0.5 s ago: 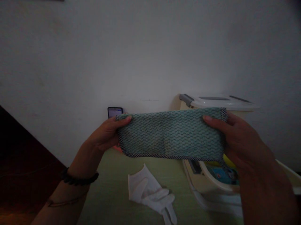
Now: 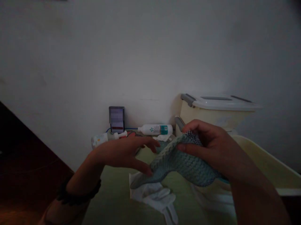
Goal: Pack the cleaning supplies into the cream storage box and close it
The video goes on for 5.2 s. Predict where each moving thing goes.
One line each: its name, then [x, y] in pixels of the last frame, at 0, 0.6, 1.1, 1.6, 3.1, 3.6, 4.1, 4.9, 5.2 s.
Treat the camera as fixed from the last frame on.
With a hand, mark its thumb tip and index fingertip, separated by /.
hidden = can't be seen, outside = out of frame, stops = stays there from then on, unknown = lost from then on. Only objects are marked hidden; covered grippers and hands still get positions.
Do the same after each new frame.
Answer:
green cleaning cloth with checkered trim: [176, 161] [173, 162] [170, 168] [153, 151] [153, 147] [165, 149] [160, 152] [158, 144] [159, 138]
left hand: [151, 176]/[159, 150] [156, 151]/[161, 156] [152, 163]/[162, 155] [152, 135]/[151, 128] [152, 131]/[149, 136] [153, 135]/[153, 144] [155, 141]/[152, 152] [146, 123]/[146, 130] [144, 125]/[139, 103]
right hand: [177, 147]/[182, 141] [179, 136]/[182, 134] [199, 118]/[189, 123] [190, 144]/[177, 151] [161, 148]/[159, 127] [187, 123]/[176, 121] [182, 121]/[176, 119] [175, 126]/[181, 108] [180, 126]/[180, 106]

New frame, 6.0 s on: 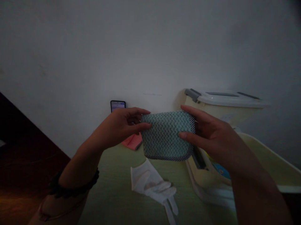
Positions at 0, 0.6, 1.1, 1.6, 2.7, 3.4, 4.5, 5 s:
green cleaning cloth with checkered trim: [167, 136] [165, 132] [167, 123] [168, 127] [168, 125] [167, 125] [167, 128] [165, 129]
left hand: [151, 128]/[152, 116] [152, 125]/[151, 120] [147, 116]/[147, 104] [150, 111]/[148, 103] [145, 106]/[142, 108] [148, 111]/[148, 98] [147, 114]/[148, 108] [149, 111]/[148, 104]
right hand: [181, 134]/[179, 109] [180, 123]/[178, 115] [184, 124]/[183, 107] [186, 119]/[198, 116] [189, 118]/[189, 114] [185, 124]/[190, 120] [188, 117]/[183, 119] [185, 116]/[179, 122]

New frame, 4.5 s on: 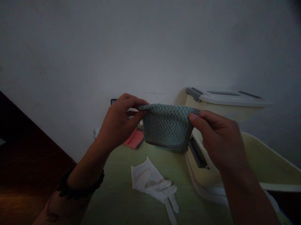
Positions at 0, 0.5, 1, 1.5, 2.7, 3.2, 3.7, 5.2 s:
green cleaning cloth with checkered trim: [168, 127] [166, 128] [162, 130] [170, 130] [173, 135] [170, 136] [169, 145] [171, 140]
left hand: [147, 113]/[149, 107] [149, 110]/[148, 103] [149, 112]/[151, 111] [162, 128]/[159, 113] [143, 122]/[155, 133] [158, 140]/[159, 124] [154, 144]/[161, 140] [160, 137]/[156, 137]
right hand: [189, 116]/[184, 118] [187, 115]/[180, 121] [180, 122]/[177, 132] [189, 114]/[189, 113] [193, 128]/[181, 132] [181, 138]/[176, 116] [175, 148]/[171, 144] [179, 140]/[177, 136]

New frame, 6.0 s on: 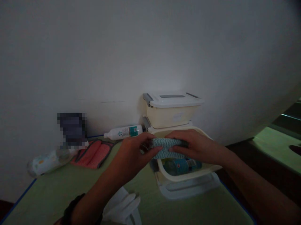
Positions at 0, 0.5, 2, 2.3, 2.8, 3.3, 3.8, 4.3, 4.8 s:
green cleaning cloth with checkered trim: [166, 148] [174, 154] hidden [167, 157] [169, 154] [173, 156] [169, 157] [170, 158] [167, 156]
left hand: [160, 148]/[157, 143] [160, 152]/[160, 147] stops
right hand: [170, 149]/[164, 145] [182, 156]/[173, 152] [165, 155]/[163, 155] [169, 163]/[162, 154] [175, 152]/[168, 150] [184, 159]/[169, 153] [178, 154]/[169, 150] [179, 159]/[172, 159] [172, 155]/[173, 154]

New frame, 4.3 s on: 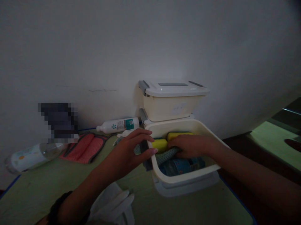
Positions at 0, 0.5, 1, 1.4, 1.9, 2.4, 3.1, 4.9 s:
green cleaning cloth with checkered trim: [137, 150] [137, 150] [137, 150] [137, 150] [128, 148] [91, 150] [113, 173] [99, 170]
left hand: [155, 150]/[155, 144] [154, 151]/[154, 144] [142, 141]/[143, 135] [114, 144]/[117, 143] [116, 145]/[116, 143] [66, 119]/[68, 117] [88, 153]/[100, 141] unknown
right hand: [177, 155]/[169, 155] [169, 151]/[170, 150] [163, 142]/[165, 143] [138, 134]/[141, 139] [113, 139]/[118, 138] [92, 156]/[100, 142] [107, 159]/[111, 164] [103, 139]/[104, 125]

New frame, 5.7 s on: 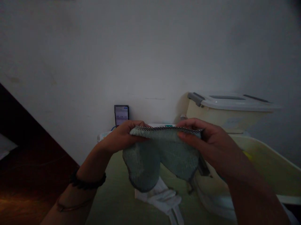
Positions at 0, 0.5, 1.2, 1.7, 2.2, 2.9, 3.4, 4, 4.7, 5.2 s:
green cleaning cloth with checkered trim: [161, 153] [170, 149] [163, 142] [160, 154] [141, 160] [144, 158] [144, 156] [147, 154] stops
left hand: [151, 139]/[144, 140] [144, 140]/[142, 134] [135, 113]/[133, 110] [135, 119]/[136, 121] [125, 124]/[124, 123] [127, 133]/[127, 127] [137, 175]/[141, 168] [135, 188]/[148, 177] [135, 178]/[144, 170] [123, 167]/[134, 163]
right hand: [179, 133]/[175, 128] [200, 118]/[193, 114] [194, 119]/[195, 131] [185, 124]/[185, 138] [161, 133]/[161, 120] [155, 141]/[158, 128] [154, 172]/[151, 164] [161, 177]/[158, 180] [162, 174]/[161, 175] [175, 180]/[162, 171]

